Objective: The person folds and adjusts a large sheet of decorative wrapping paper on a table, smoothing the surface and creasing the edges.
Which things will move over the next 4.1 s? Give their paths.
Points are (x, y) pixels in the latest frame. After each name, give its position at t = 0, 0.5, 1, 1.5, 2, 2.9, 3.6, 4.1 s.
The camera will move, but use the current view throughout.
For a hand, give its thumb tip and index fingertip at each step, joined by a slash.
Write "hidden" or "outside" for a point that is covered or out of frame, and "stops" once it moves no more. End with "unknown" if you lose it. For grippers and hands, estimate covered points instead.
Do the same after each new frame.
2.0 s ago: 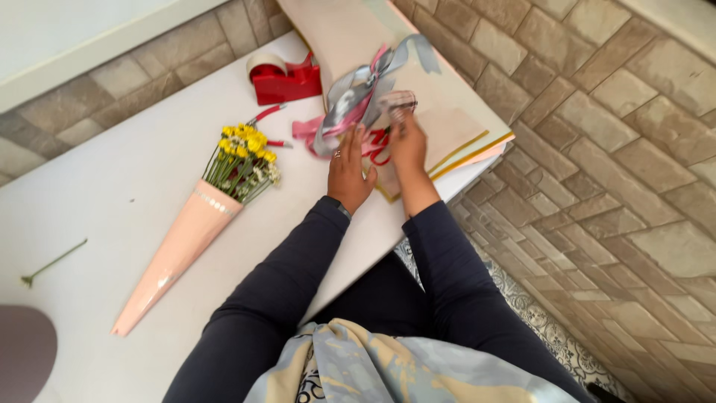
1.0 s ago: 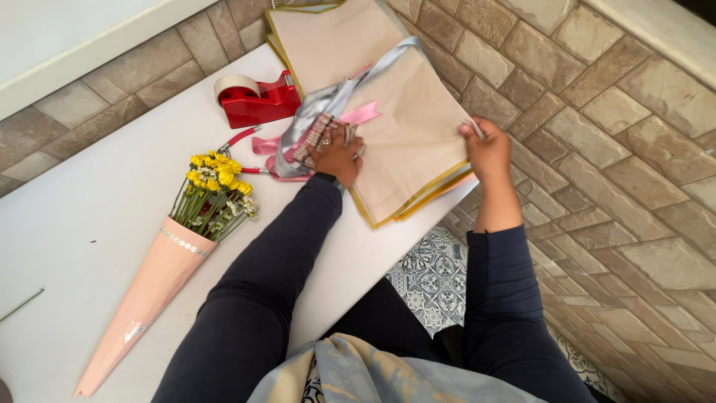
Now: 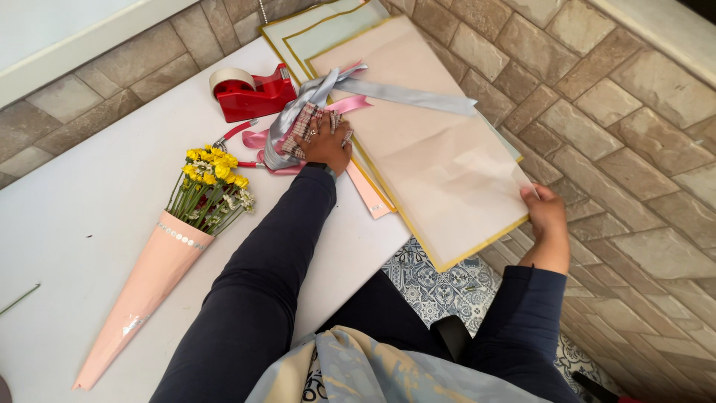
pink wrapping paper with gold border: (420, 140) (441, 149) (343, 198) (196, 355) (211, 350) (207, 328) (209, 314) (204, 286)
bunch of silver and pink ribbons: (302, 112) (320, 139) stops
plaid fabric piece: (304, 129) (321, 137) stops
left hand: (347, 142)/(344, 126) (385, 225)/(408, 168) (297, 257)/(211, 245) outside outside outside outside (64, 396)/outside
right hand: (530, 186)/(533, 182) (555, 174)/(565, 148) (285, 260)/(319, 196) (247, 353)/(237, 304) (361, 242)/(367, 227) (341, 244)/(373, 216) (368, 222)/(376, 207) (367, 217)/(372, 214)

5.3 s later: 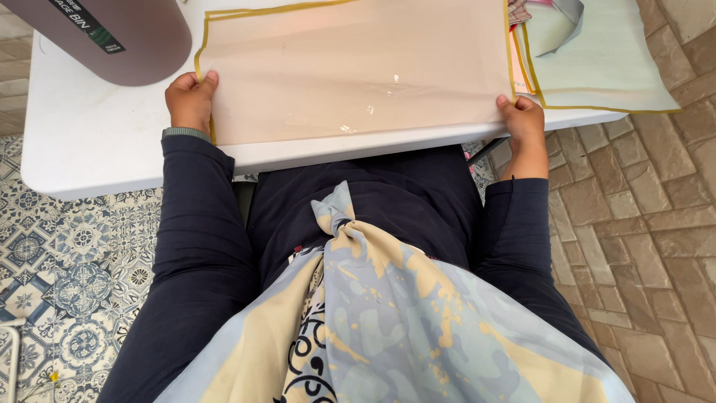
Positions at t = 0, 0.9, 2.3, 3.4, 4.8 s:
pink wrapping paper with gold border: (358, 73) (356, 77) (360, 66) (361, 99) (368, 73)
left hand: (210, 73)/(210, 78) (203, 74)/(191, 65) (216, 78)/(207, 75) (232, 106)/(203, 87) (214, 79)/(210, 91)
right hand: (503, 95)/(504, 98) (506, 93)/(509, 100) (516, 87)/(519, 90) (505, 102)/(523, 94) (525, 85)/(525, 96)

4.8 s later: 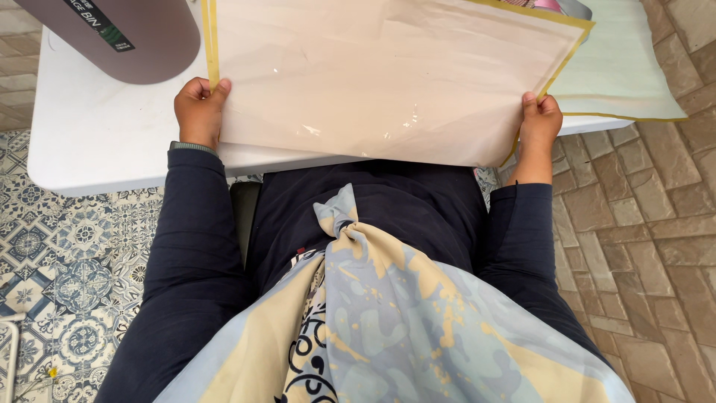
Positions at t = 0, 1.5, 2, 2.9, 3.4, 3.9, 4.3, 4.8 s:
pink wrapping paper with gold border: (375, 76) (384, 92) (385, 73) (406, 33) (386, 37) (378, 50) (377, 61) (378, 64)
left hand: (222, 78)/(218, 91) (270, 128)/(248, 95) (255, 116)/(224, 84) outside unknown
right hand: (530, 91)/(530, 101) (527, 89)/(532, 88) (537, 78)/(538, 81) outside (492, 85)/(506, 73) (539, 60)/(547, 53) (549, 55)/(553, 49) (547, 23)/(543, 24)

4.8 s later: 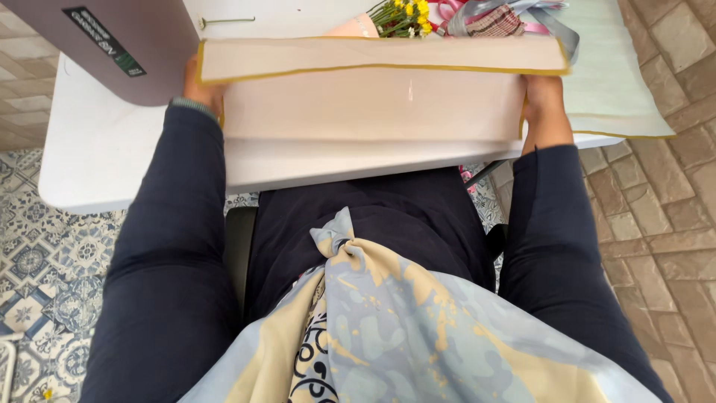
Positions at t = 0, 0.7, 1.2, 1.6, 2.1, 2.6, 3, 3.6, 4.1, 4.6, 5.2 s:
pink wrapping paper with gold border: (375, 90) (370, 76) (364, 85) (362, 98) (364, 102) (359, 105) (352, 105) (355, 107) (361, 108) (357, 84) (357, 83)
left hand: (226, 48)/(224, 41) (178, 43)/(173, 32) (231, 134)/(234, 124) (229, 129)/(231, 119) (206, 143)/(224, 127) (219, 138)/(210, 116) (220, 150)/(203, 122) (241, 201)/(240, 161) (234, 173)/(232, 166) (222, 121)/(214, 130) (220, 115)/(211, 119)
right hand: (534, 51)/(531, 52) (545, 93)/(555, 75) (498, 130)/(497, 125) (494, 129)/(492, 122) (503, 131)/(494, 121) (495, 136)/(504, 135) (506, 129)/(510, 129) (485, 183)/(484, 143) (499, 158)/(499, 154) (498, 119)/(501, 118) (489, 117)/(502, 110)

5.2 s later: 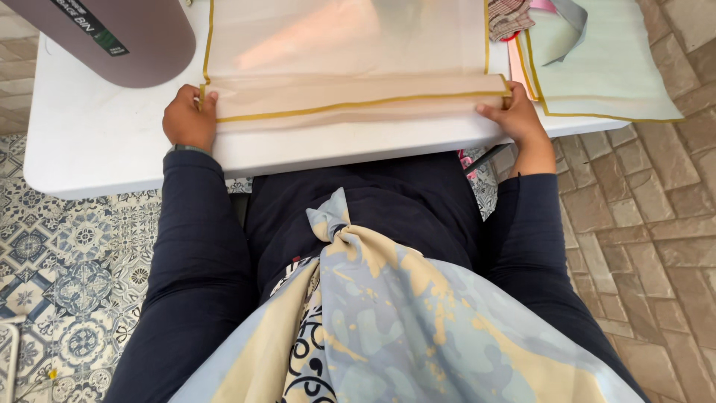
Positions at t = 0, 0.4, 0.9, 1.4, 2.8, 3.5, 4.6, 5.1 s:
pink wrapping paper with gold border: (352, 58) (353, 61) (352, 66) (355, 65) (354, 70) (353, 72) (350, 69) (351, 77)
left hand: (211, 93)/(201, 97) (211, 89)/(201, 91) (206, 104)/(198, 80) (222, 103)/(205, 93) (221, 98)/(207, 107) (223, 107)/(210, 109) (211, 116)/(204, 107) (206, 118)/(207, 117)
right hand: (491, 93)/(505, 86) (499, 80)/(505, 80) (485, 90)/(497, 89) (492, 97)/(498, 94) (491, 91)/(502, 96) (496, 85)/(502, 86) (498, 99)/(501, 96) (501, 107)/(495, 105)

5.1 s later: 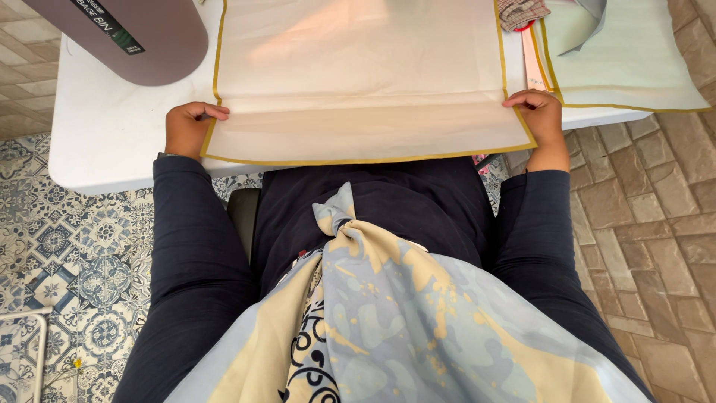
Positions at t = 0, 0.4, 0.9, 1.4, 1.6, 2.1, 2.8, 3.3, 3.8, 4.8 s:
pink wrapping paper with gold border: (362, 76) (361, 79) (359, 74) (359, 78) (360, 77) (356, 65) (355, 61) stops
left hand: (223, 118)/(223, 116) (209, 122)/(225, 119) (251, 135)/(243, 107) (301, 167)/(299, 136) (310, 177)/(310, 129) (298, 138)/(307, 116) (296, 121)/(300, 109) (313, 106)/(305, 90) (312, 111)/(310, 98) (297, 103)/(296, 104)
right hand: (513, 104)/(507, 102) (518, 109)/(503, 109) (483, 123)/(481, 114) (457, 161)/(459, 119) (457, 166)/(451, 123) (465, 124)/(448, 108) (459, 108)/(457, 98) (451, 90)/(453, 83) (444, 92)/(446, 92) (440, 109)/(442, 102)

